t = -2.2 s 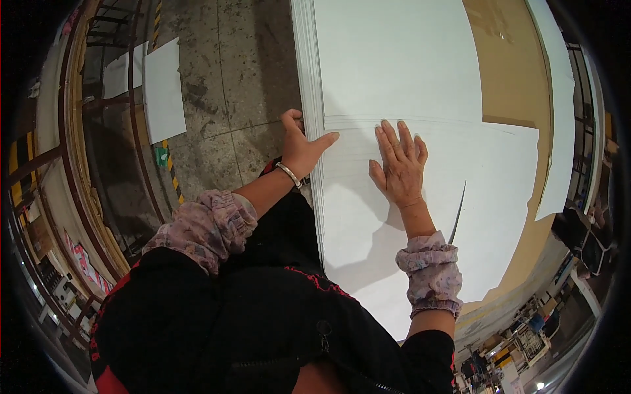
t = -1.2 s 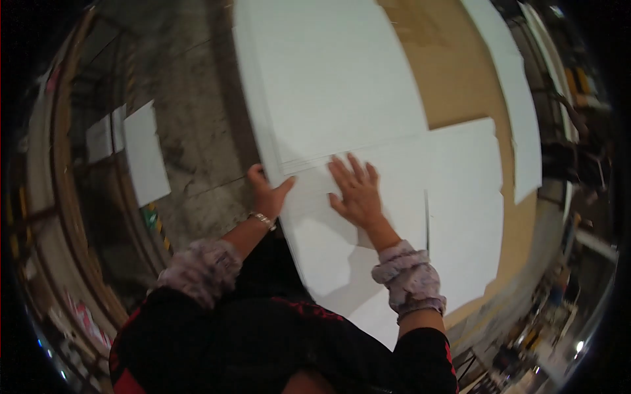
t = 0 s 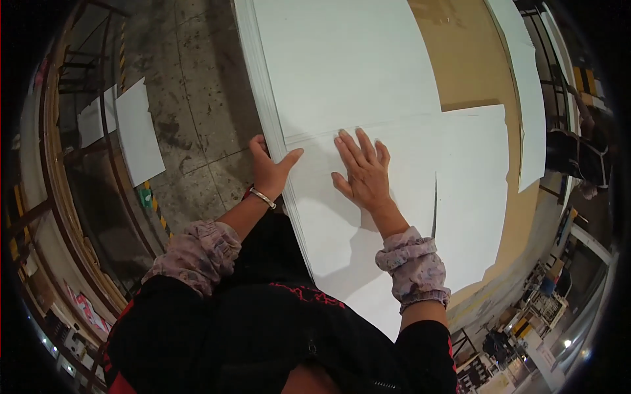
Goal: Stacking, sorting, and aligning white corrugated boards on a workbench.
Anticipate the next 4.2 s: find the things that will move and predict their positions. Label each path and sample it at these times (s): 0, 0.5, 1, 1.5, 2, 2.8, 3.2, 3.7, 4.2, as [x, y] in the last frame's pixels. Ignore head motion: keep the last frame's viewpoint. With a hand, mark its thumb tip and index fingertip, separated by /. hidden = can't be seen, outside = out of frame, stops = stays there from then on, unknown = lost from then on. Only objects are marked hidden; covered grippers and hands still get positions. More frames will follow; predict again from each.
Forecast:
left hand: [301, 151]/[269, 137] [303, 145]/[268, 135] [302, 145]/[267, 136] [294, 149]/[268, 136] [290, 142]/[281, 135] [298, 148]/[291, 133] [294, 144]/[284, 125] [298, 141]/[285, 128] [297, 146]/[294, 131]
right hand: [339, 173]/[341, 139] [346, 163]/[353, 130] [347, 160]/[351, 127] [348, 159]/[350, 125] [349, 159]/[354, 125] [348, 160]/[353, 126] [346, 160]/[352, 127] [345, 161]/[353, 128] [354, 156]/[365, 127]

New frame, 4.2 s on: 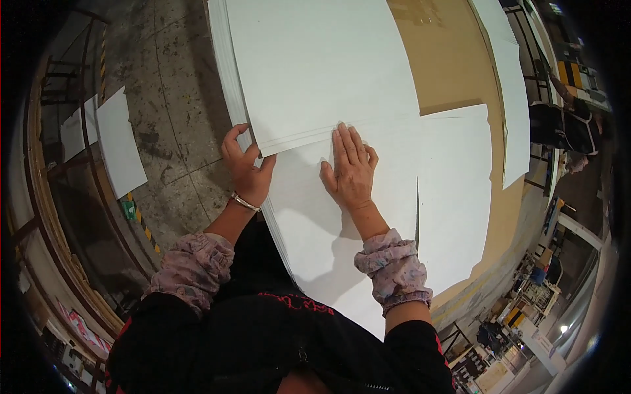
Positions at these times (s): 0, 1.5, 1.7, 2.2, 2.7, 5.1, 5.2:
left hand: [271, 155]/[267, 140] [278, 153]/[270, 145] [277, 153]/[269, 144] [271, 145]/[259, 136] [267, 145]/[254, 137] [265, 149]/[252, 143] [262, 148]/[252, 144]
right hand: [328, 162]/[338, 133] [335, 127]/[335, 136] [334, 125]/[336, 136] [332, 126]/[335, 136] [352, 143]/[360, 126] [402, 107]/[418, 105] [402, 107]/[417, 105]

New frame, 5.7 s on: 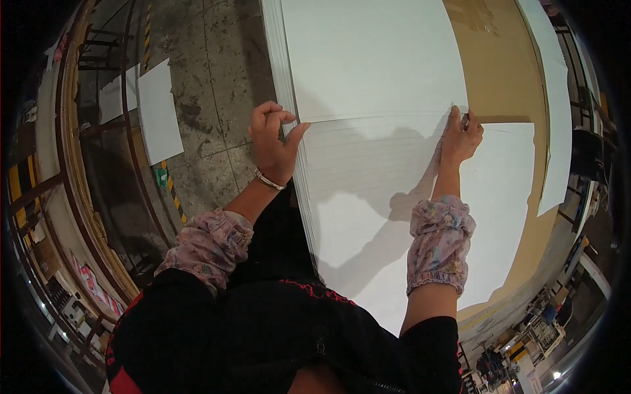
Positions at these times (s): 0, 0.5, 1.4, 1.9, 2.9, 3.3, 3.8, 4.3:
right hand: [453, 110]/[467, 112] [452, 110]/[467, 112] [460, 114]/[470, 115] [457, 110]/[460, 117] [383, 133]/[389, 114] [381, 134]/[385, 114] [375, 139]/[376, 122] [377, 140]/[377, 123]

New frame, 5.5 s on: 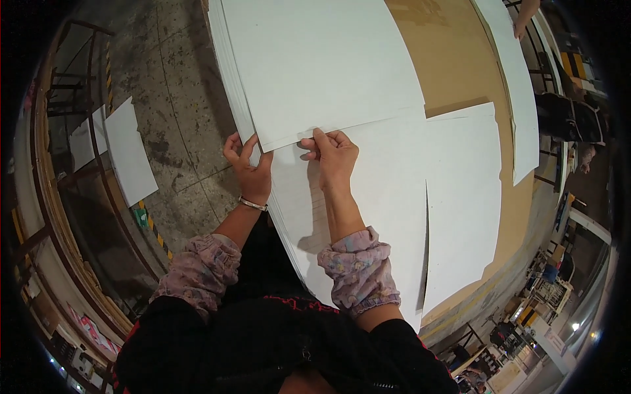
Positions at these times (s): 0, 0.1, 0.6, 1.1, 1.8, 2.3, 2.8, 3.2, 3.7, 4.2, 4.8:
thin bunch of white corrugated boards: [317, 51] [316, 52] [310, 40] [311, 41] [308, 46] [314, 47] [318, 49] [317, 50] [318, 47] [319, 40] [316, 40]
right hand: [316, 128]/[315, 134] [314, 127]/[313, 134] [314, 120]/[313, 129] [315, 121]/[315, 130] [343, 127]/[350, 121] [338, 137]/[344, 114] [341, 138]/[345, 114] [340, 138]/[346, 114] [333, 142]/[338, 117] [335, 142]/[340, 112] [340, 137]/[344, 108]

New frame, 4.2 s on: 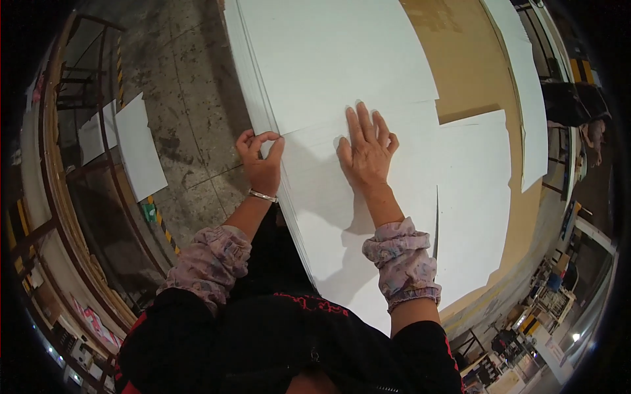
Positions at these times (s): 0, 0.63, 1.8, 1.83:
right hand: [346, 141]/[352, 112] [352, 136]/[356, 108] [429, 104]/[429, 105] [430, 105]/[430, 106]

